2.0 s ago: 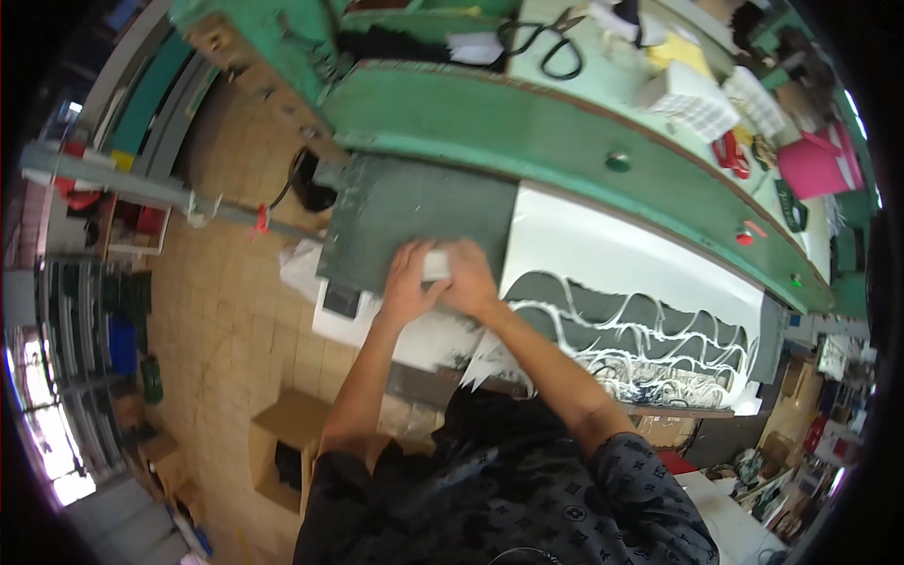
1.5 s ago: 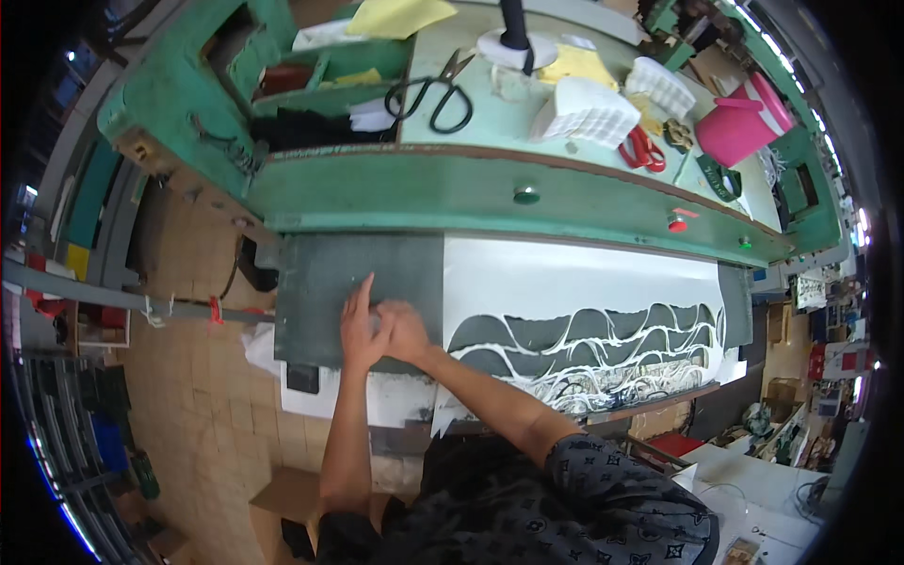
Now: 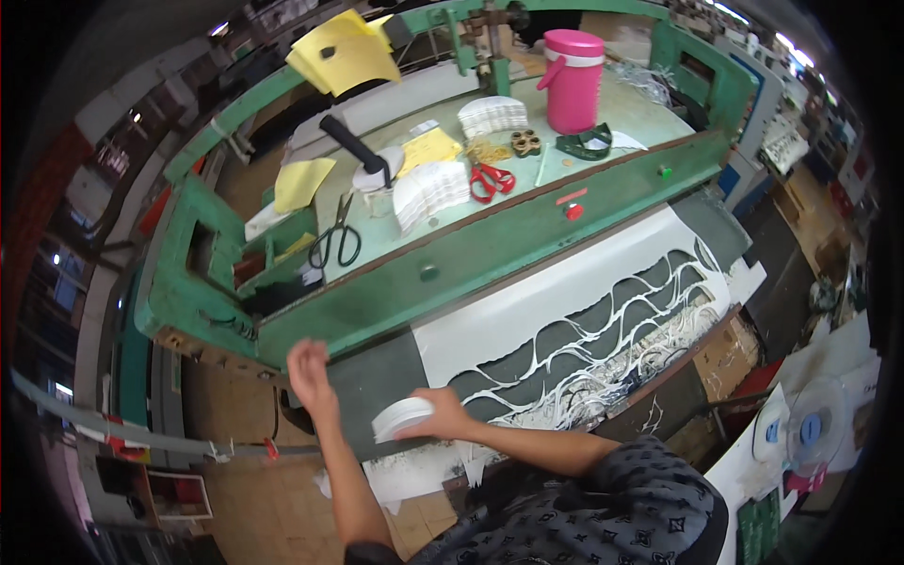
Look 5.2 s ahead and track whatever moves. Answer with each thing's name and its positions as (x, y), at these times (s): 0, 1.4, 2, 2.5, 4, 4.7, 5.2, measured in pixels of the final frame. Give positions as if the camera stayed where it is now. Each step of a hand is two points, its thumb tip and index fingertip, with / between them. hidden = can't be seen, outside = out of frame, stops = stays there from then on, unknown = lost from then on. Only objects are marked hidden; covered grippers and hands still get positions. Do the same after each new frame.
stack of white half-moon cut pieces: (401, 418) (537, 416) (548, 416) (557, 416) (522, 438) (526, 409) (537, 256)
tall stack of white cut pieces: (431, 192) (428, 191) (426, 196) (431, 194) (373, 215) stops
left hand: (315, 355)/(311, 342) (412, 227)/(392, 169) (423, 221)/(422, 175) (431, 218)/(432, 170) (535, 461)/(529, 406) (551, 415)/(527, 365) (532, 272)/(514, 255)
right hand: (398, 435)/(408, 410) (530, 429)/(542, 416) (544, 426)/(554, 415) (550, 426)/(561, 414) (517, 459)/(520, 430) (532, 425)/(512, 395) (576, 170)/(595, 140)

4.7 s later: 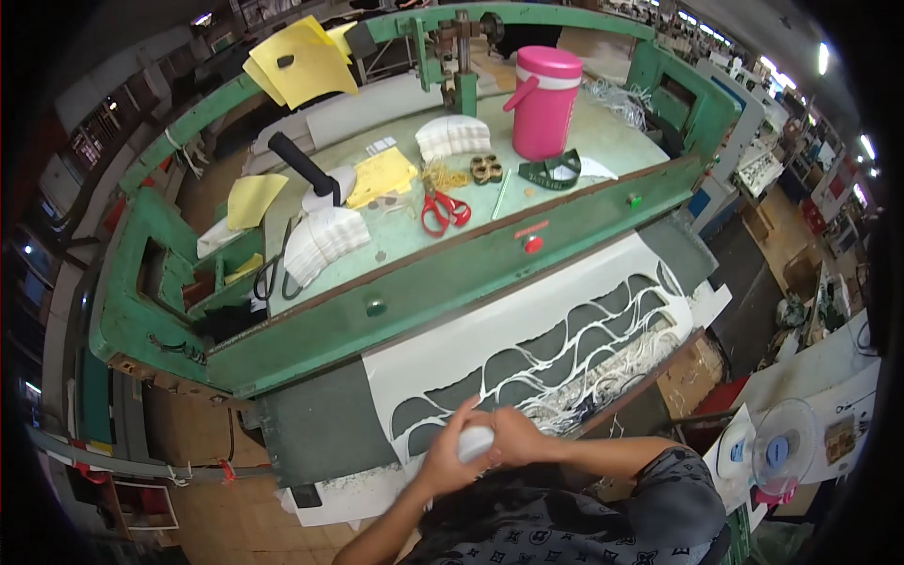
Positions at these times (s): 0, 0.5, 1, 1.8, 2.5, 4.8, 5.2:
stack of white half-moon cut pieces: (475, 444) (485, 299) (531, 190) (521, 178) (514, 178) (513, 172) (483, 130)
green metal cutting die: (551, 172) (551, 172) (577, 162) (586, 155) stops
left hand: (500, 452)/(476, 401) (481, 315)/(463, 295) (530, 180)/(513, 180) (530, 199)/(509, 150) (525, 204)/(489, 150) (518, 204)/(489, 154) (505, 408)/(491, 404)
right hand: (481, 458)/(461, 429) (538, 201)/(561, 169) (585, 183)/(599, 171) (546, 193)/(537, 166) (546, 194)/(539, 158) (551, 187)/(540, 144) (584, 368)/(585, 355)

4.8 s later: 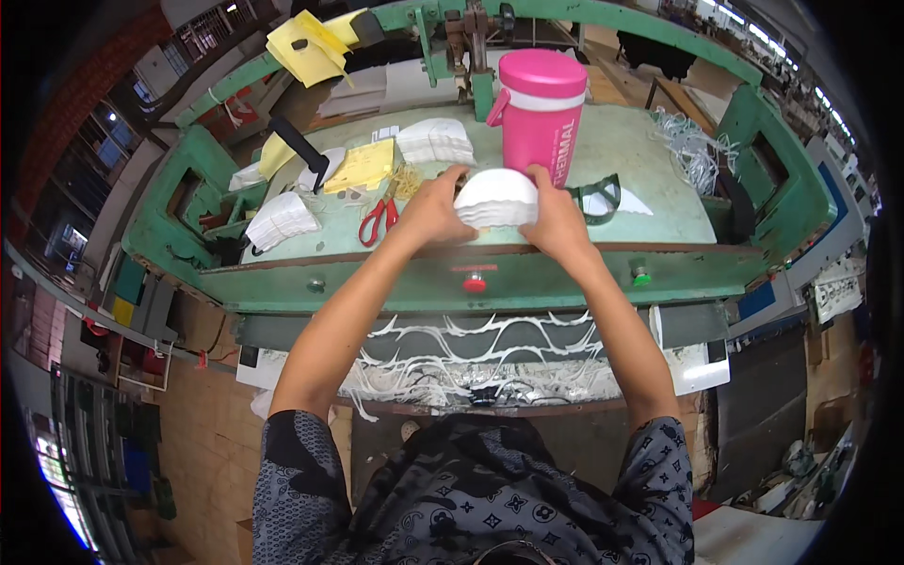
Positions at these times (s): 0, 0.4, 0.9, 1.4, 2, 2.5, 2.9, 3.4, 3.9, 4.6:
stack of white half-moon cut pieces: (496, 198) (472, 142) stops
large white sheet with cut-outs: (480, 336) (480, 336) (480, 336) (480, 336) (469, 317) (484, 334) (472, 329) (473, 350) (466, 329) (461, 318)
dark gray sliding cutting board: (473, 339) (472, 351) (455, 341) (429, 325) stops
left hand: (473, 237)/(464, 173) (415, 415)/(406, 406) (412, 414)/(403, 407) (340, 329)/(322, 326) (322, 322)/(322, 317) (321, 322)/(325, 334) (312, 300)/(309, 311) (319, 351)/(313, 365) (384, 362)/(383, 366) (409, 405)/(401, 381)
right hand: (527, 228)/(531, 176) (504, 422)/(513, 410) (497, 426)/(516, 414) (593, 336)/(617, 331) (630, 327)/(641, 328) (673, 332)/(688, 351) (685, 333)/(677, 355) (685, 374)/(700, 376) (543, 367)/(558, 364) (509, 372)/(541, 350)

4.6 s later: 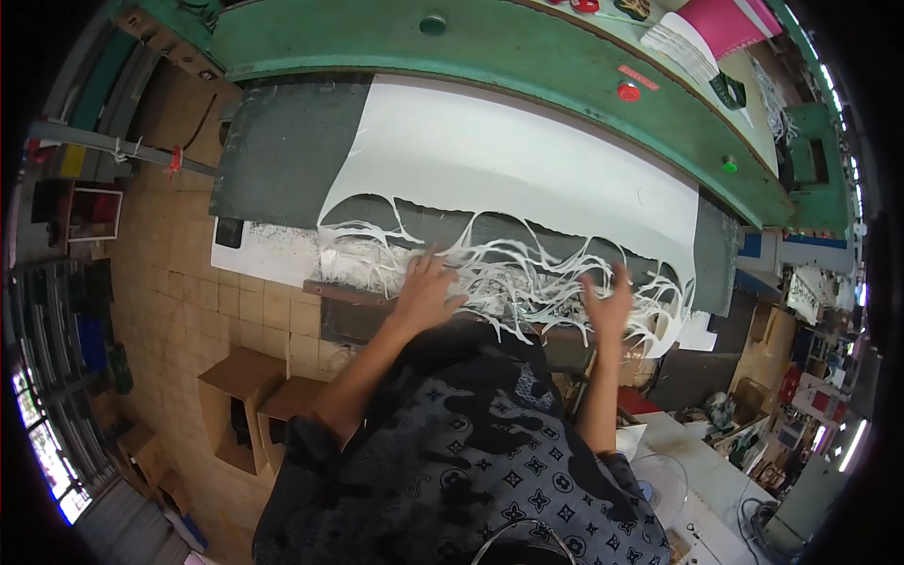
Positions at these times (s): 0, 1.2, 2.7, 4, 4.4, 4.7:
green metal cutting die: (729, 92) (729, 92) (729, 92) (657, 191) (409, 182) (426, 181)
left hand: (464, 298)/(455, 266) (336, 182)/(325, 184) (433, 215)/(424, 163) (671, 194)/(700, 161) (411, 206)/(404, 171) (393, 194)/(421, 164)
right hand: (580, 279)/(613, 264) (633, 254)/(621, 260) (542, 228)/(579, 189) (496, 207)/(512, 180) (526, 197)/(543, 173) (437, 230)/(443, 184)

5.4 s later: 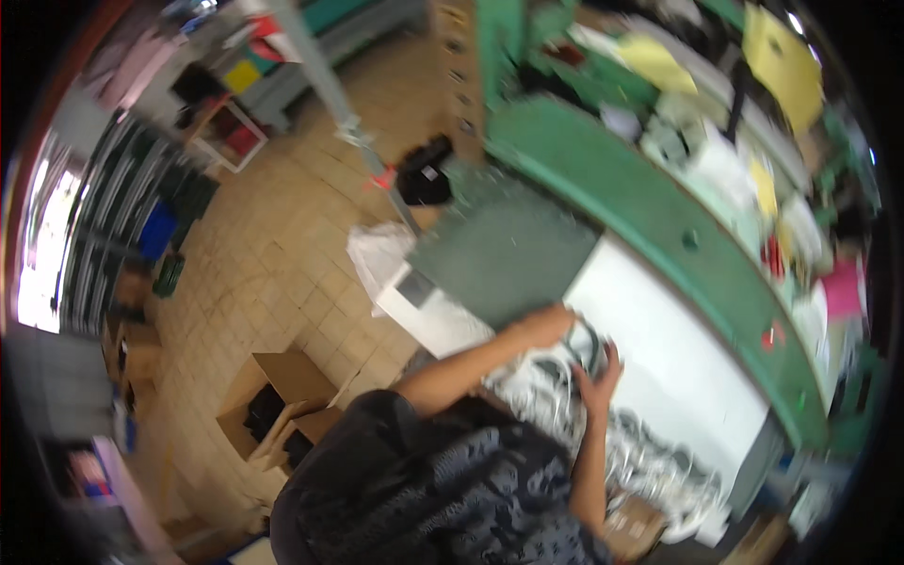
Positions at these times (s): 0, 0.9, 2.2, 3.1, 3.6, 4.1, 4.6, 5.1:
green metal cutting die: (585, 346) (557, 350) (559, 352) (566, 352) (573, 347) stops
dark gray sliding cutting board: (614, 339) (614, 339) (614, 339) (614, 339) (602, 336) (605, 355) (590, 365) (598, 374)
left hand: (556, 334)/(577, 320) (537, 356)/(544, 329) (529, 352)/(538, 334) (491, 377)/(493, 361) (474, 410)/(479, 401) (482, 399)/(487, 389) (491, 390)/(499, 377) (496, 378)/(505, 362)
right hand: (573, 366)/(608, 342) (571, 381)/(583, 359) (572, 383)/(585, 363) (573, 389)/(593, 359) (582, 395)/(596, 361) (585, 407)/(599, 382) (595, 379)/(603, 366) (576, 371)/(582, 365)

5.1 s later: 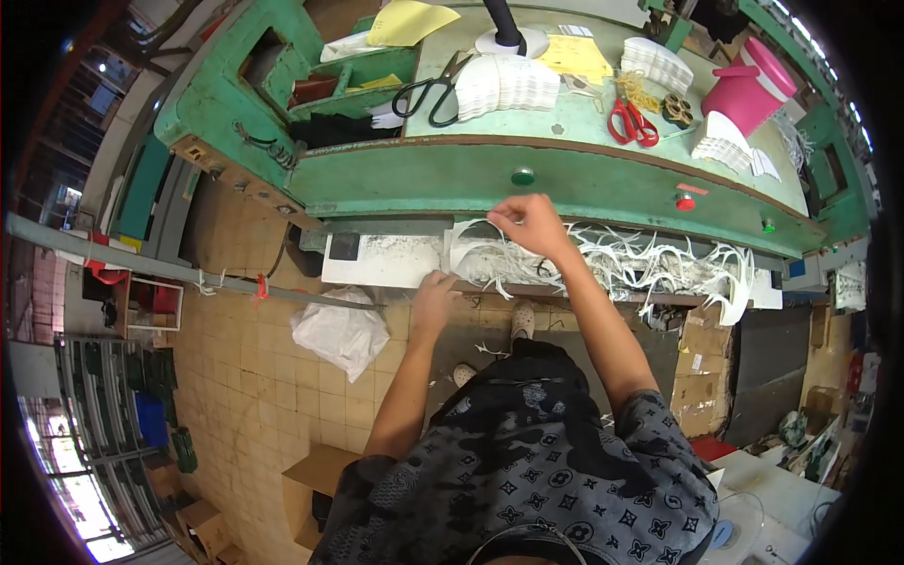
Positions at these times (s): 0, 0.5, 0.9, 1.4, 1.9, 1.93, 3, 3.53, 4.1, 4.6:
green metal cutting die: (487, 213) (487, 213) (487, 213) (487, 213) (469, 267) (469, 267) (541, 284) stops
dark gray sliding cutting board: (544, 240) (546, 236) (546, 236) (542, 229) (540, 276) stops
left hand: (458, 295)/(455, 276) (461, 287)/(457, 270) (460, 286)/(453, 266) (472, 290)/(454, 276) (450, 303)/(469, 256) (449, 306)/(469, 257) (532, 307)/(517, 270) (519, 313)/(513, 297) (530, 304)/(514, 263) (531, 304)/(512, 264)
right hand: (492, 216)/(497, 213) (537, 277)/(545, 269) (536, 303)/(546, 273) (544, 299)/(550, 284) (481, 286)/(476, 252) (480, 290)/(473, 257) (541, 310)/(552, 298) (544, 310)/(561, 293) stops

